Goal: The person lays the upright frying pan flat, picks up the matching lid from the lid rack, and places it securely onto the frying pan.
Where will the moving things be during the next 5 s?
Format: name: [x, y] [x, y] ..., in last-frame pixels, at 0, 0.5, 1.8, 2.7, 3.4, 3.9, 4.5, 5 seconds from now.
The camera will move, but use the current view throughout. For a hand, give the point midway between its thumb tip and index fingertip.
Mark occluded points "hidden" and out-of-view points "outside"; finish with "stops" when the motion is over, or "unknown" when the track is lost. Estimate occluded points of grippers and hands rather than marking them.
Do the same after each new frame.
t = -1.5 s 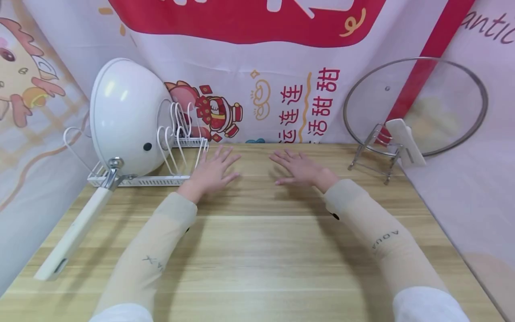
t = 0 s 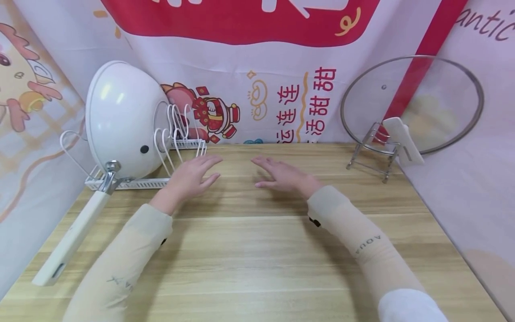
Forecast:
left hand: [218, 167] [209, 168] [175, 154] [171, 146] [170, 142] stops
right hand: [249, 171] [243, 170] [226, 170] [212, 172] [204, 174] [198, 176] [194, 177] [190, 171]

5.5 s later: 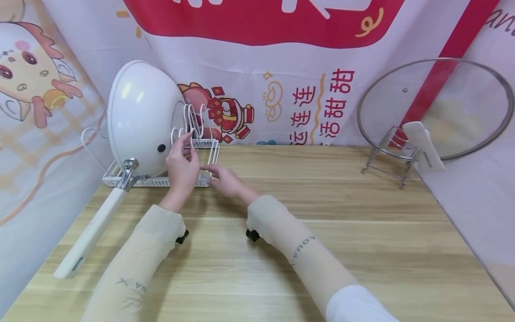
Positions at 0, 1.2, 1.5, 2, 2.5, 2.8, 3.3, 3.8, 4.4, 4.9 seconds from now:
white long-handled frying pan: [141, 128] [141, 128] [141, 128] [141, 128] [146, 127] [148, 128] [151, 129] [153, 130] stops
left hand: [189, 140] [190, 141] [190, 141] [190, 141] [195, 141] [196, 142] [199, 143] [201, 144] stops

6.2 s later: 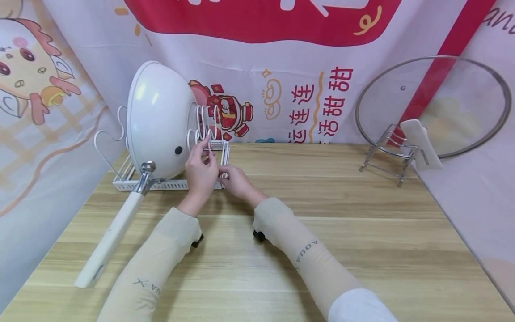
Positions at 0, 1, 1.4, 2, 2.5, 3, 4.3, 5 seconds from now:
white wire pan rack: [172, 166] [175, 167] [176, 167] [179, 166] [181, 166] [182, 167] [186, 167] [190, 166]
white long-handled frying pan: [159, 130] [162, 130] [164, 131] [168, 130] [171, 130] [173, 130] [180, 130] [184, 130]
left hand: [207, 144] [211, 144] [213, 144] [217, 143] [220, 143] [221, 143] [228, 141] [231, 142]
right hand: [211, 176] [215, 176] [216, 176] [220, 176] [222, 175] [224, 176] [230, 175] [234, 173]

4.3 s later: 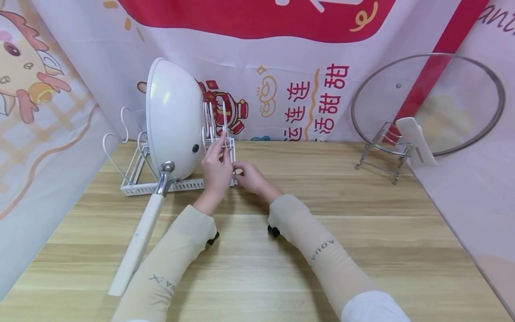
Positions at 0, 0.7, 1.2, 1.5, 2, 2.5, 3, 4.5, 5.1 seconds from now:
white wire pan rack: [180, 165] [184, 165] [186, 164] [187, 165] stops
white long-handled frying pan: [173, 128] [177, 128] [181, 128] [182, 128] [183, 128] [184, 128] stops
left hand: [222, 140] [226, 140] [229, 139] [229, 139] [231, 139] [232, 139] [232, 138] [234, 140] [234, 142]

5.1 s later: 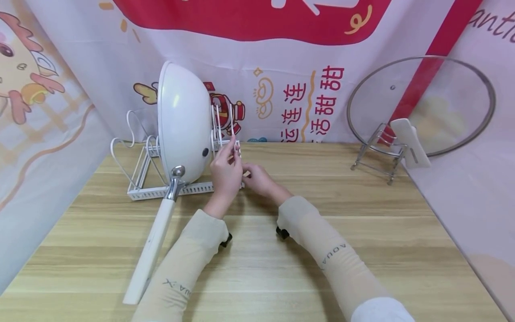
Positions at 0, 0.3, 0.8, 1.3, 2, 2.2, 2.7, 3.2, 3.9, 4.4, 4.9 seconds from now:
left hand: [231, 143] [231, 144] [233, 144] [232, 144] [233, 143] [233, 142] [234, 139] [234, 146] [235, 146] [226, 154] [209, 169]
right hand: [233, 174] [233, 175] [233, 175] [233, 175] [234, 176] [233, 175] [234, 179] [233, 179] [237, 177] [236, 182] [224, 199]

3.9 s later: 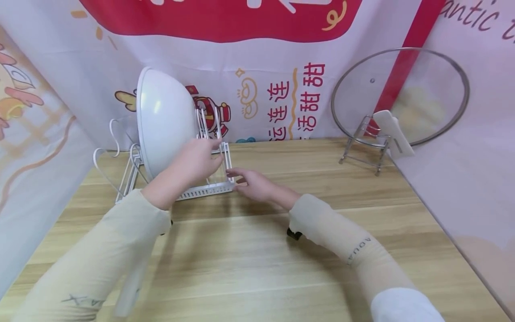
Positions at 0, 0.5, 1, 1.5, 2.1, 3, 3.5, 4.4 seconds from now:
left hand: [220, 148] [210, 157] [194, 172] [162, 187] [134, 198] [156, 211] [159, 213] [157, 222]
right hand: [226, 179] [224, 184] [213, 202] [201, 214] [192, 227] [178, 236] [164, 251] [137, 273]

